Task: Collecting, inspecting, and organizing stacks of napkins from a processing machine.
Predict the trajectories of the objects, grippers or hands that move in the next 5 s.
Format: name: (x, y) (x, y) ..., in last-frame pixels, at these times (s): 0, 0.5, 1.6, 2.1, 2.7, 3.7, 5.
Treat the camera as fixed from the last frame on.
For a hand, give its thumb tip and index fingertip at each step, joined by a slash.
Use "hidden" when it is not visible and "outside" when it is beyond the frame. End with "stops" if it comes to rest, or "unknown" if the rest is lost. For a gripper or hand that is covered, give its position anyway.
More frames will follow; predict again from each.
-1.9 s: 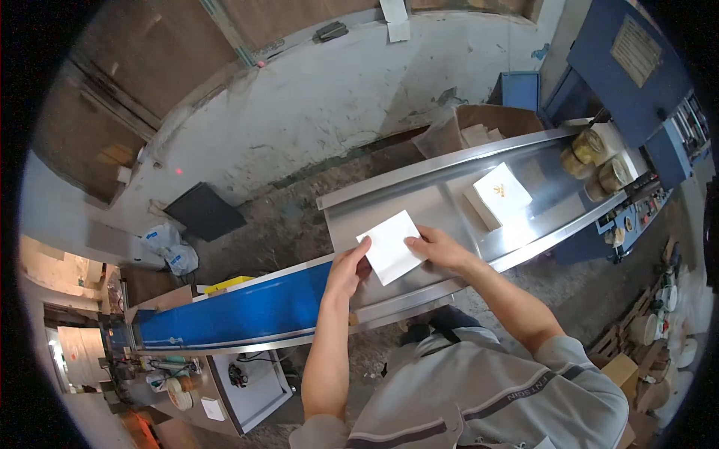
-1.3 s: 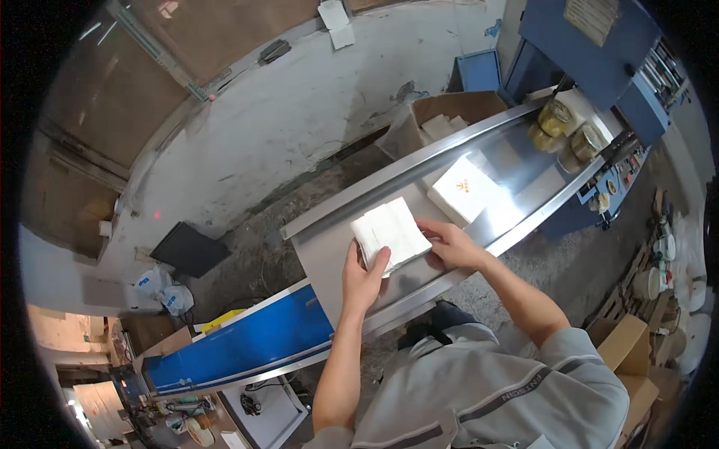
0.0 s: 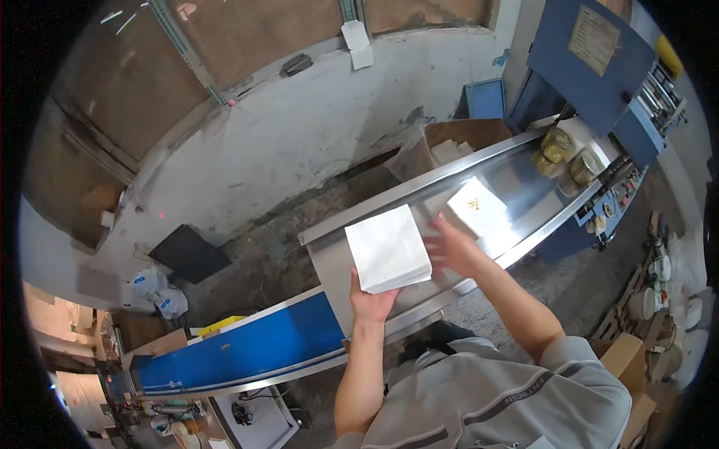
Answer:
plain white napkin stack: (389, 249) (398, 262) (395, 260) (420, 245) (413, 260) (394, 276) (394, 276)
thin bunch of white napkins: (222, 448) (222, 448) (222, 448) (222, 448) (222, 448) outside (180, 432)
left hand: (351, 268)/(379, 244) (383, 268)/(387, 261) (382, 249)/(389, 245) (372, 248)/(394, 231) (406, 259)/(397, 246) outside (200, 435)/(197, 421)
right hand: (443, 218)/(431, 220) (419, 248)/(415, 236) (412, 244)/(406, 242) (440, 221)/(434, 216) (441, 232)/(431, 232) (350, 323)/(348, 304) (248, 402)/(252, 396)

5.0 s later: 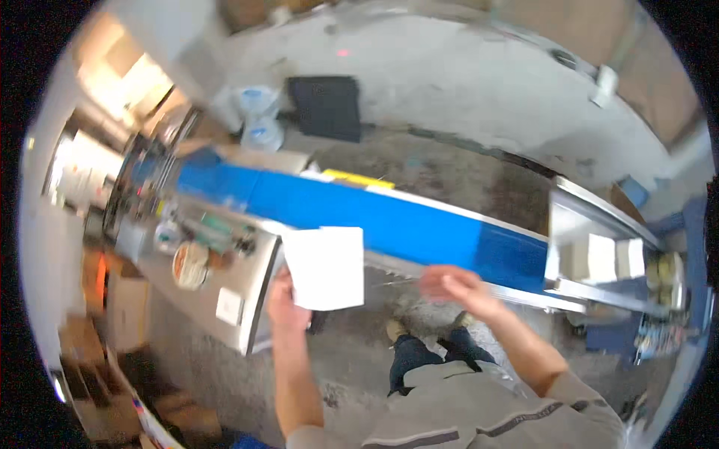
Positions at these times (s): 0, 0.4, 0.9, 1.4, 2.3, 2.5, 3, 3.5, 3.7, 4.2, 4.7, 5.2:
plain white napkin stack: (594, 258) (594, 258) (594, 258) (594, 258) (594, 258) (590, 255) (590, 251) (612, 255) (617, 256) (628, 252) (624, 274) (533, 285)
thin bunch of white napkins: (326, 267) (643, 257) (658, 256) (681, 245) hidden hidden hidden hidden hidden hidden hidden hidden
left hand: (288, 283)/(300, 261) (500, 247)/(518, 229) (549, 248)/(555, 237) (573, 225)/(581, 237) (582, 248)/(571, 240) (587, 245)/(579, 251) (584, 243)/(572, 249) (593, 246)/(579, 235) (603, 245)/(589, 239) (590, 236)/(587, 236) (581, 258)/(581, 258) (483, 300)/(477, 270)
right hand: (452, 279)/(432, 274) (574, 253)/(534, 245) (625, 278)/(617, 251) (608, 257)/(600, 256) (610, 264)/(611, 258) (608, 257)/(600, 258) (597, 257)/(588, 254) (615, 262)/(608, 252) (622, 259)/(607, 251) (622, 267)/(620, 248) (618, 269)/(603, 260) (553, 254)/(518, 252)

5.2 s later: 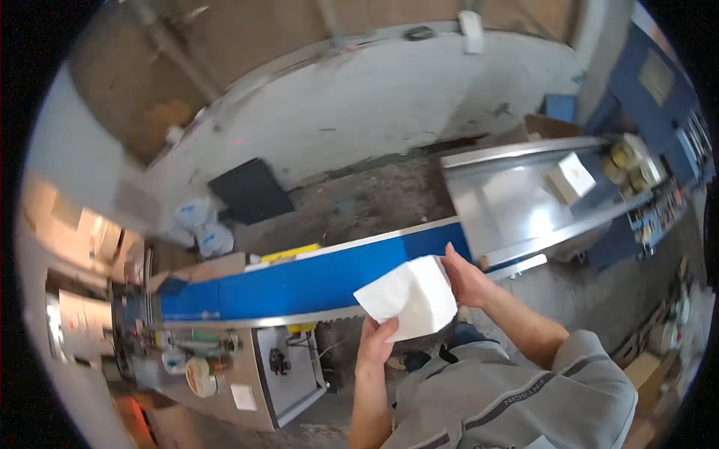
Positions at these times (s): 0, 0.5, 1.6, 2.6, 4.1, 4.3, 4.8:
plain white napkin stack: (409, 297) (212, 394) (156, 305) (139, 322) hidden hidden hidden
left hand: (396, 319)/(389, 294) (284, 373)/(269, 352) (310, 417)/(315, 422) (278, 384)/(279, 380) (601, 200)/(600, 180) (592, 203)/(589, 185) (582, 205)/(578, 195)
right hand: (451, 244)/(425, 257) (285, 355)/(288, 324) (164, 302)/(171, 297) (243, 296)/(247, 301) (625, 288)/(619, 290) (634, 259)/(628, 262) (633, 200)/(628, 201)

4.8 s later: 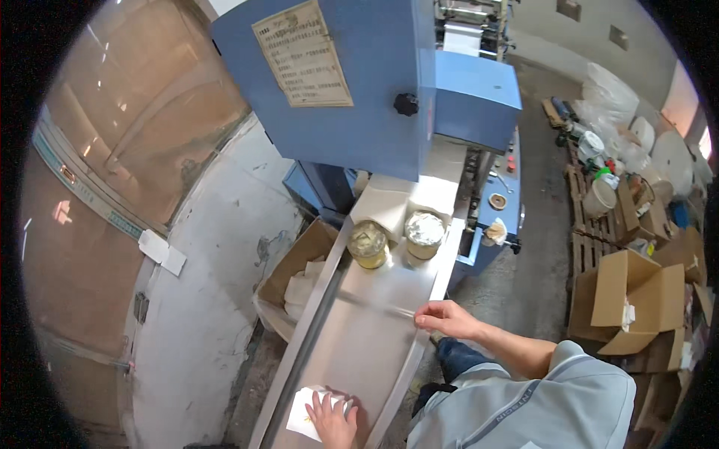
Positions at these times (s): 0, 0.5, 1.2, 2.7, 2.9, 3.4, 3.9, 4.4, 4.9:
thick white napkin stack with gold logo: (379, 210) (379, 210) (379, 210) (340, 224) (329, 287) (363, 333) (359, 336) (351, 356) (364, 365)
yellowish tape-wrapped cylindrical weight: (368, 244) (368, 244) (371, 274) (374, 272) (381, 211) (379, 225) stops
left hand: (360, 411)/(348, 403) (362, 376)/(354, 370) (345, 272)/(333, 272) (306, 259)/(303, 243) (301, 318)/(296, 298) (353, 341)/(319, 341) (355, 340)/(339, 339) (345, 359)/(348, 346) (342, 372)/(351, 346)
right hand: (422, 320)/(419, 320) (370, 278)/(365, 266) (378, 290)/(364, 257) (383, 286)/(366, 257) (380, 237)/(367, 213) (373, 312)/(368, 299) (390, 311)/(374, 303) (358, 342)/(348, 340) (341, 354)/(338, 348)

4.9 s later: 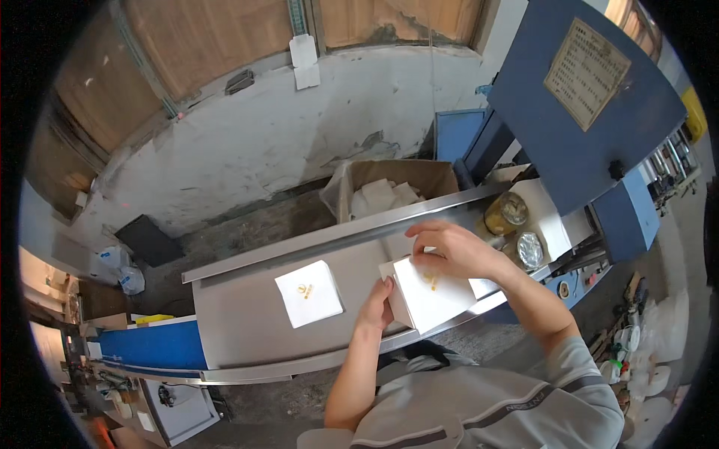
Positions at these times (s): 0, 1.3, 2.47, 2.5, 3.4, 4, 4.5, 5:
white napkin stack with gold logo: (309, 293) (309, 293) (309, 293) (309, 293) (308, 289) (289, 305) (176, 407) (167, 432)
thick white napkin stack with gold logo: (430, 290) (432, 265) (432, 284) (430, 286) (430, 340) (378, 388) (222, 439) (162, 423)
left hand: (390, 278)/(408, 267) (424, 271)/(409, 254) (386, 288)/(412, 273) (383, 290)/(412, 275) (314, 294)/(303, 290) (281, 314)/(270, 302) (173, 417)/(168, 402) (165, 436)/(166, 433)
right hand: (425, 264)/(426, 257) (445, 302)/(454, 249) (463, 274)/(465, 243) (471, 268)/(466, 248) (449, 336)/(441, 317) (399, 388)/(397, 358) (229, 435)/(231, 405) (162, 413)/(165, 394)

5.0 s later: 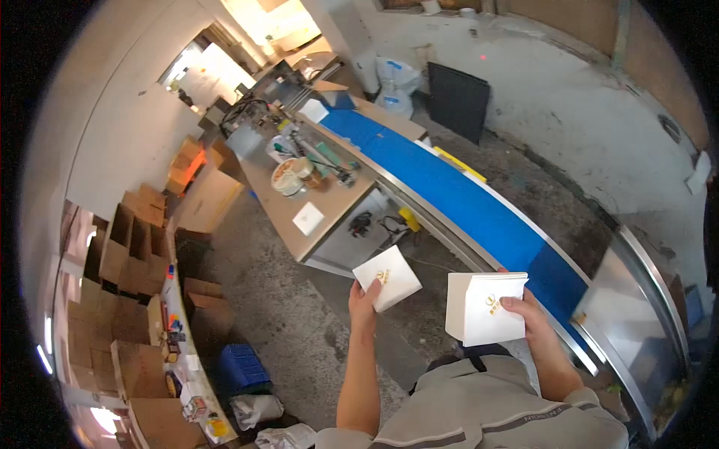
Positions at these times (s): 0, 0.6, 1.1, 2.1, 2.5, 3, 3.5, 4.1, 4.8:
white napkin stack with gold logo: (386, 278) (293, 255) (313, 232) (293, 223) (293, 223) (293, 223) (293, 223) (293, 223) hidden
thick white napkin stack with gold logo: (486, 306) (354, 207) (288, 192) (300, 177) (311, 172) (340, 98) (331, 115) (325, 102) hidden
left hand: (380, 281)/(374, 273) (287, 254)/(288, 252) (302, 232)/(305, 231) (334, 210)/(345, 203) (341, 200)/(354, 195) (334, 219)/(336, 224) (344, 258)/(343, 264) (345, 248)/(347, 251) (463, 365)/(472, 359)
right hand: (509, 300)/(504, 274) (423, 230)/(436, 218) (355, 210)/(378, 204) (346, 196)/(372, 188) (357, 193)/(382, 187) (359, 110)/(369, 111) (338, 118)/(352, 122) (404, 144)/(405, 147) (512, 414)/(512, 410)

